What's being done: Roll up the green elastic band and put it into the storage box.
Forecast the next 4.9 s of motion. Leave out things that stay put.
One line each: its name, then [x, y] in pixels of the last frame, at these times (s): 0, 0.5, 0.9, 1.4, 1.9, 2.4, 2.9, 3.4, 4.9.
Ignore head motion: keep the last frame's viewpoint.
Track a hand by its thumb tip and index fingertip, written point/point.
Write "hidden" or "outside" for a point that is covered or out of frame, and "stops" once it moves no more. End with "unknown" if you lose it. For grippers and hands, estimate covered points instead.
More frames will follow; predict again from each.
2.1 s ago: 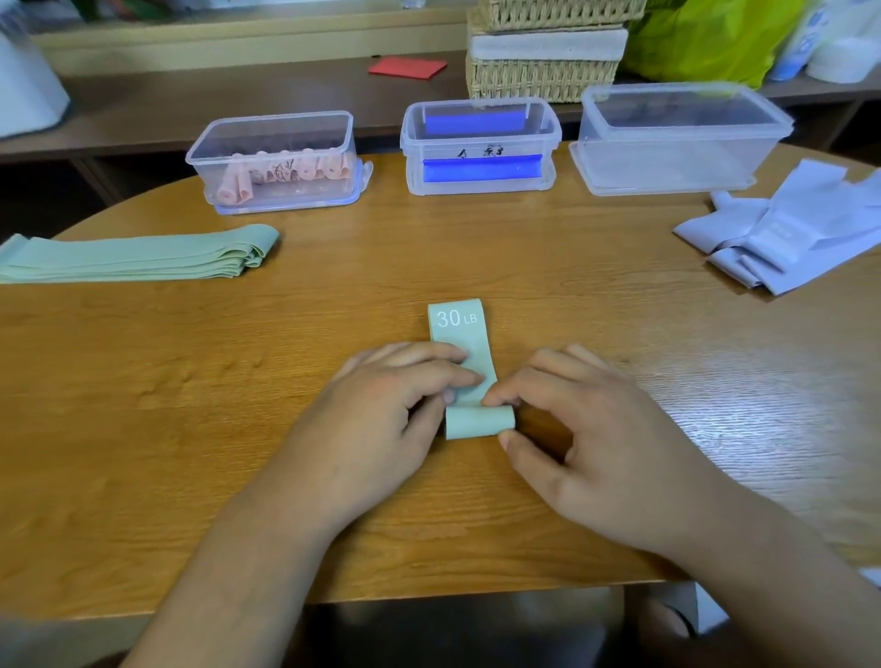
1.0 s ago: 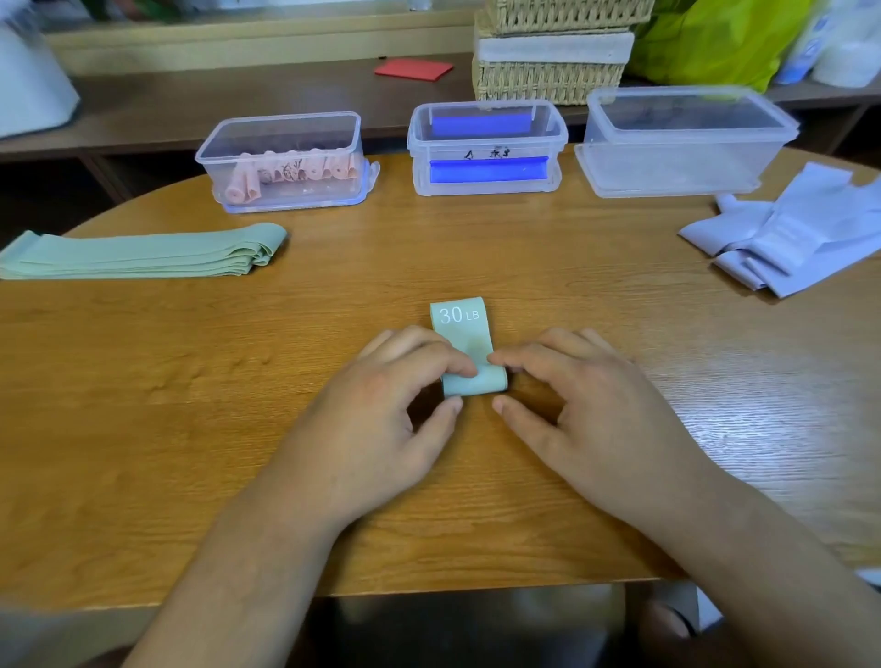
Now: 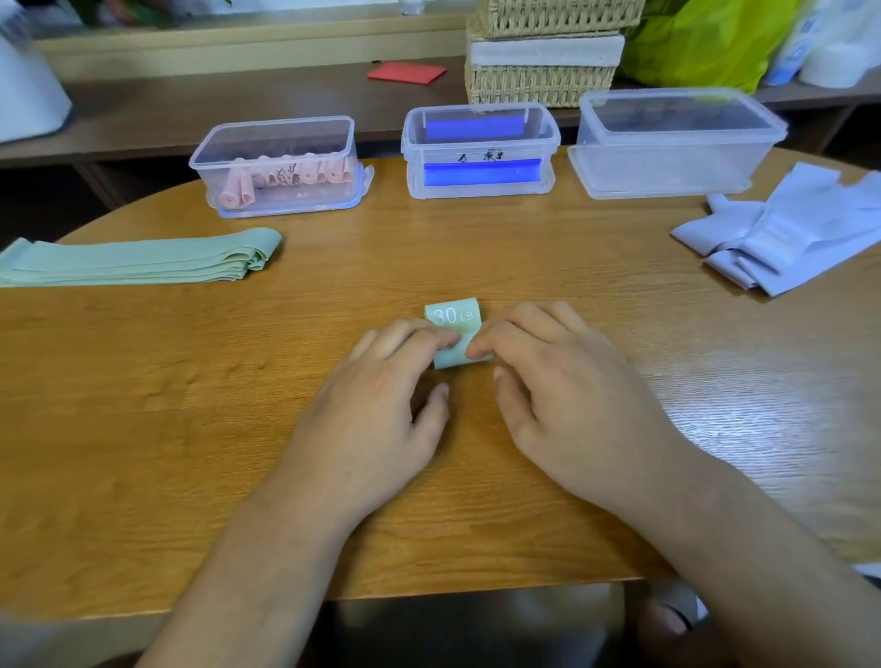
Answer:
green elastic band: [458, 335] [450, 321] [450, 304] [482, 321] [459, 368] [458, 374] [471, 358] [472, 350] [428, 106]
left hand: [443, 386]/[456, 331] [422, 367]/[417, 305] [420, 358]/[404, 295] [447, 380]/[436, 281] [499, 411]/[467, 312] [480, 408]/[470, 327] [478, 398]/[457, 319] [437, 364]/[432, 295] [339, 235]/[340, 213]
right hand: [507, 375]/[478, 353] [474, 356]/[459, 311] [450, 321]/[451, 291] [498, 308]/[470, 307] [467, 359]/[425, 357] [453, 361]/[420, 371] [459, 369]/[443, 352] [468, 361]/[463, 326] [431, 101]/[444, 96]

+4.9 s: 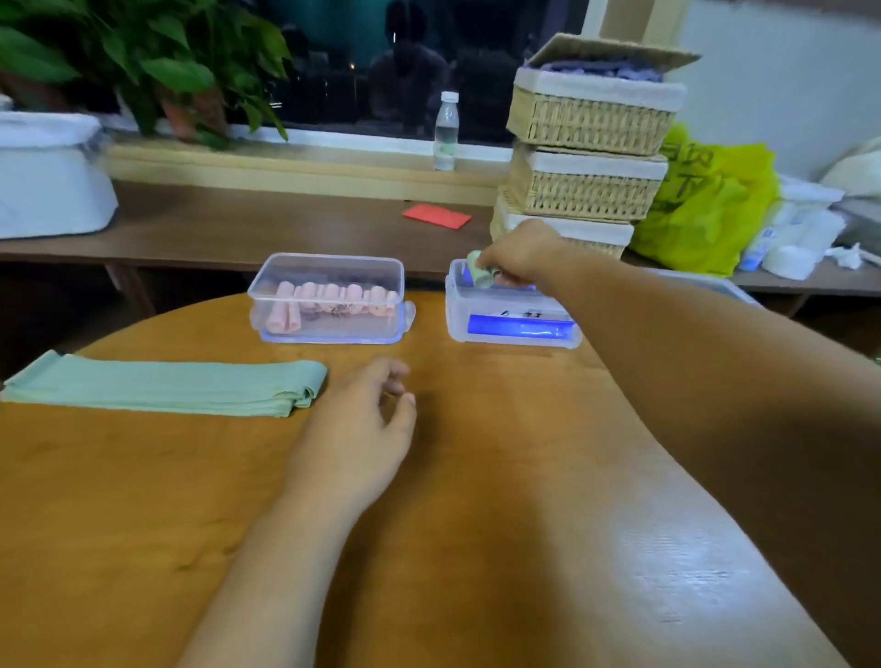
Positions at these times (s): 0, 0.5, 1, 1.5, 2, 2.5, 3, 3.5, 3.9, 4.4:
green elastic band: [482, 269] [471, 287] stops
green elastic band: [172, 380] [172, 380] [172, 380] [172, 380] [172, 380] [178, 382] [411, 405] [497, 463] [520, 492] [537, 482]
left hand: [407, 392]/[409, 369] [418, 397]/[419, 370] [418, 396]/[421, 373] [409, 394]/[412, 379] [281, 431]/[291, 432] [294, 429]/[297, 419] [402, 450]/[403, 439] [495, 506]/[501, 464] [522, 518]/[514, 504] [483, 460]/[461, 435]
right hand: [485, 266]/[496, 262] [473, 285]/[481, 288] [466, 294]/[478, 294] [489, 275]/[498, 284] [374, 364]/[366, 368] [303, 401]/[301, 357] [508, 455]/[500, 415] [593, 487]/[585, 514] [611, 477]/[602, 510] [669, 459]/[650, 473]

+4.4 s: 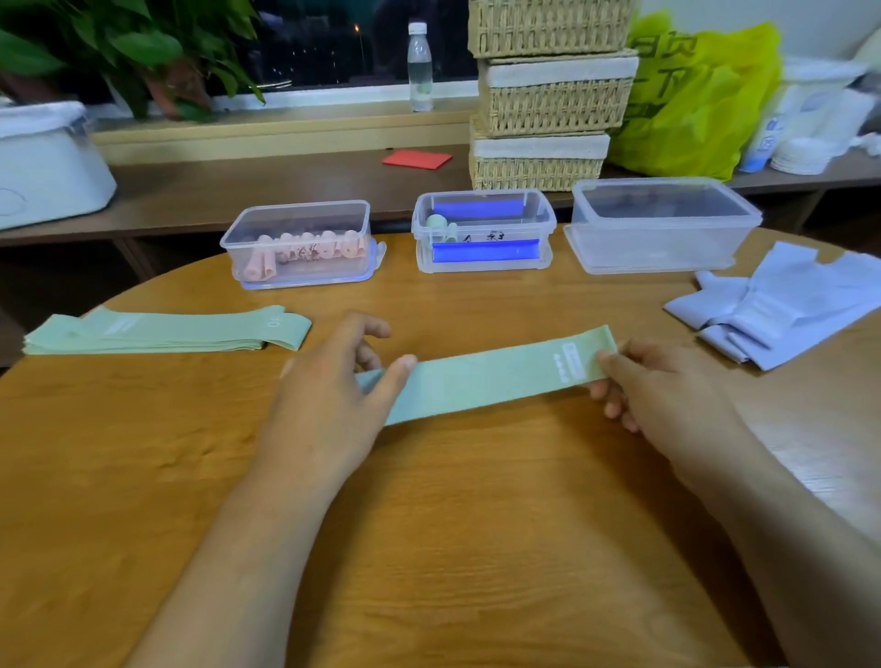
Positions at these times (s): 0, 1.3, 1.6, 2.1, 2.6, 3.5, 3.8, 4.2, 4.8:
green elastic band: [475, 380] [480, 405] [482, 402] [480, 405] [479, 404] [480, 403] [480, 404] [480, 400] [479, 395]
left hand: [411, 358]/[391, 337] [448, 413]/[456, 377] [450, 421]/[455, 395] [456, 436]/[462, 416] [471, 457]/[478, 459] [484, 519]/[491, 506] [479, 523]/[490, 504] [481, 510]/[489, 489] [463, 469]/[482, 446]
right hand: [610, 351]/[592, 367] [520, 441]/[500, 431] [523, 433]/[503, 408] [519, 439]/[494, 407] [509, 510]/[500, 476] [508, 505]/[514, 501] [513, 519]/[519, 512] [513, 494]/[511, 494] [512, 494]/[498, 476]

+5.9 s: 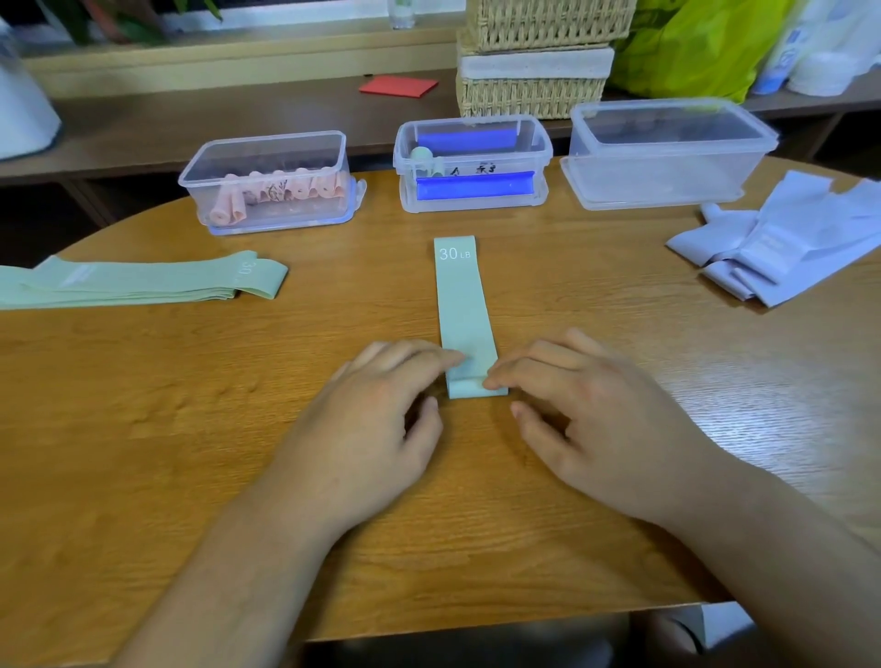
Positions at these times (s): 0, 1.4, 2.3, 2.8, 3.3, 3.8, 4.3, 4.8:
green elastic band: [465, 321] [479, 314] [478, 330] [478, 320] [485, 321] [489, 334] [489, 325] [490, 353]
left hand: [433, 395]/[463, 351] [440, 385]/[462, 337] [439, 392]/[463, 339] [440, 391]/[471, 339] [443, 383]/[458, 310] [447, 399]/[482, 354] [454, 387]/[468, 311] [445, 392]/[472, 334]
right hand: [518, 404]/[488, 384] [529, 383]/[495, 360] [519, 389]/[501, 365] [520, 382]/[495, 351] [511, 376]/[492, 349] [516, 382]/[498, 349] [511, 371]/[501, 341] [519, 401]/[515, 373]

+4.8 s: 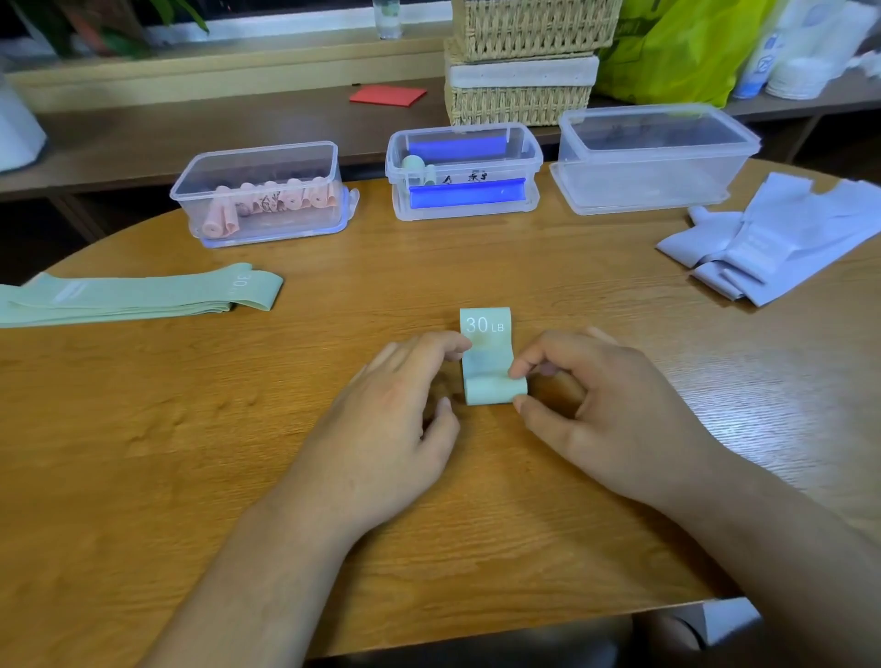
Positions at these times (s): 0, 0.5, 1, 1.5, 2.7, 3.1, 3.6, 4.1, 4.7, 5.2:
green elastic band: [490, 359] [490, 350] [489, 340] [485, 329] [494, 330] [473, 364] [477, 368] [482, 340] [479, 312] [440, 113]
left hand: [446, 400]/[471, 341] [450, 400]/[483, 343] [456, 405]/[487, 338] [456, 396]/[471, 304] [500, 402]/[463, 272] [507, 401]/[485, 312] [493, 406]/[479, 305] [467, 356]/[469, 302] [432, 332]/[432, 281] [341, 288]/[335, 246]
right hand: [520, 407]/[515, 379] [521, 387]/[509, 353] [516, 389]/[495, 344] [521, 376]/[494, 332] [509, 331]/[458, 339] [481, 360]/[436, 370] [465, 380]/[468, 354] [492, 347]/[484, 324] [492, 311]/[483, 295] [448, 113]/[466, 109]

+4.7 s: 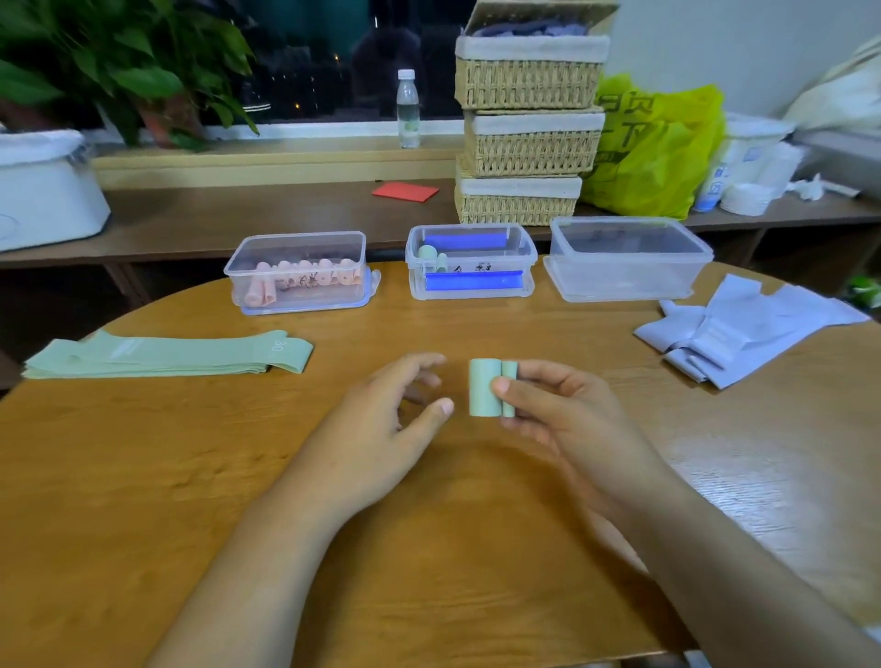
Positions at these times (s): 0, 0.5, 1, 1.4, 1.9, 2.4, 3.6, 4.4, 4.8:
green elastic band: [490, 387] [459, 225] [453, 259] stops
green elastic band: [195, 351] [195, 351] [195, 351] [195, 351] [195, 351] [195, 351] [192, 357] [391, 392] [453, 429]
left hand: [450, 401]/[451, 360] [370, 359]/[367, 324] [383, 357]/[380, 319] [381, 354]/[377, 315] [381, 354]/[378, 316] [379, 353]/[376, 314] [271, 384]/[270, 370] [337, 381]/[360, 346] [362, 394]/[389, 377]
right hand: [500, 387]/[492, 372] [462, 222]/[477, 220] [461, 249]/[468, 253] [457, 259]/[475, 254] [447, 258]/[464, 255] [454, 257]/[464, 258] [293, 356]/[293, 335] [478, 408]/[453, 375] [512, 390]/[502, 390]

